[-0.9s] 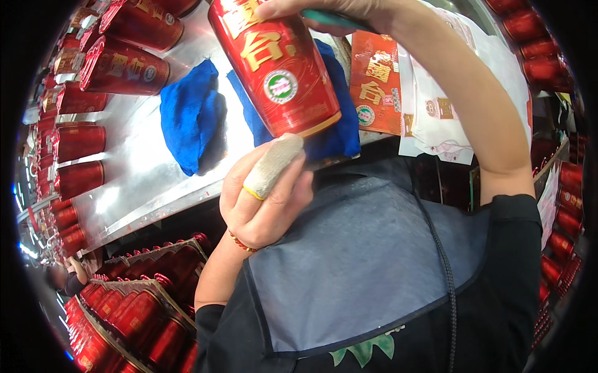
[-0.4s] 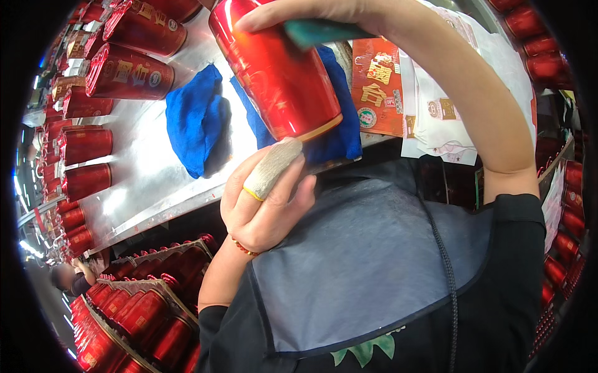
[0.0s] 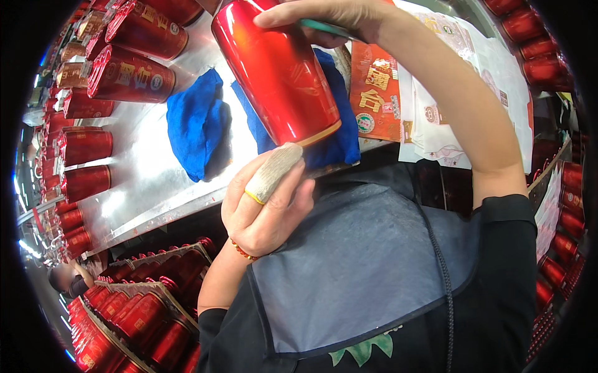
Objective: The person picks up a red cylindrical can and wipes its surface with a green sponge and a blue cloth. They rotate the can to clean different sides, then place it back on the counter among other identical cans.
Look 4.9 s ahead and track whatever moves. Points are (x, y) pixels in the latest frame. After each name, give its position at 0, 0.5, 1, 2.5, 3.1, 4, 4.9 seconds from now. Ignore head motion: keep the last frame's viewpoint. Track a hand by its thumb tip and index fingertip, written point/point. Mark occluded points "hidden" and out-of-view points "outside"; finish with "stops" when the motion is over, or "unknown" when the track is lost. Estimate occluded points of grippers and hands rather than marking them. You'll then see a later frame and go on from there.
red cylindrical can with gold lettering: (278, 73) (275, 73) (275, 72) (291, 65) (246, 94) (551, 243) (511, 322)
flat green sponge: (327, 29) (324, 44) (314, 49) (356, 23) (278, 41) (518, 366) (516, 331)
left hand: (297, 177)/(299, 161) (298, 177)/(303, 161) (310, 174)/(314, 160) (309, 142)/(260, 102) (298, 138)/(226, 74) (385, 279)/(435, 179) (372, 216)/(391, 194)
right hand: (232, 14)/(242, 28) (238, 43)/(245, 28) (242, 52)/(245, 32) (285, 1)/(299, 21) (218, 34)/(252, 25) unknown

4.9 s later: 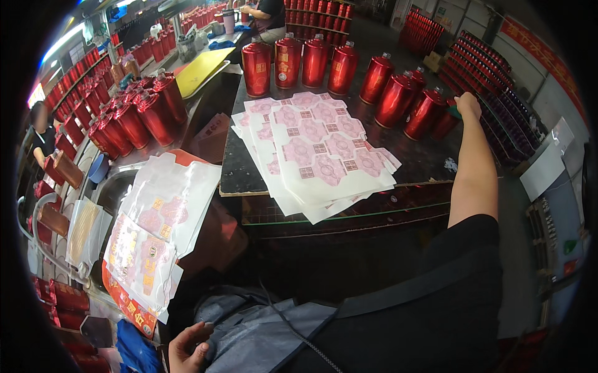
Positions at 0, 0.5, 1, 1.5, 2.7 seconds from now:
red cylindrical can with gold lettering: (446, 122) (436, 114) hidden hidden hidden
flat green sponge: (455, 112) (452, 14) (177, 299) (182, 305) hidden
left hand: (205, 347)/(201, 327) (201, 362)/(201, 352) outside outside outside
right hand: (457, 96)/(464, 101) outside (192, 314)/(171, 290) (167, 312)/(158, 298) (186, 323)/(174, 318)

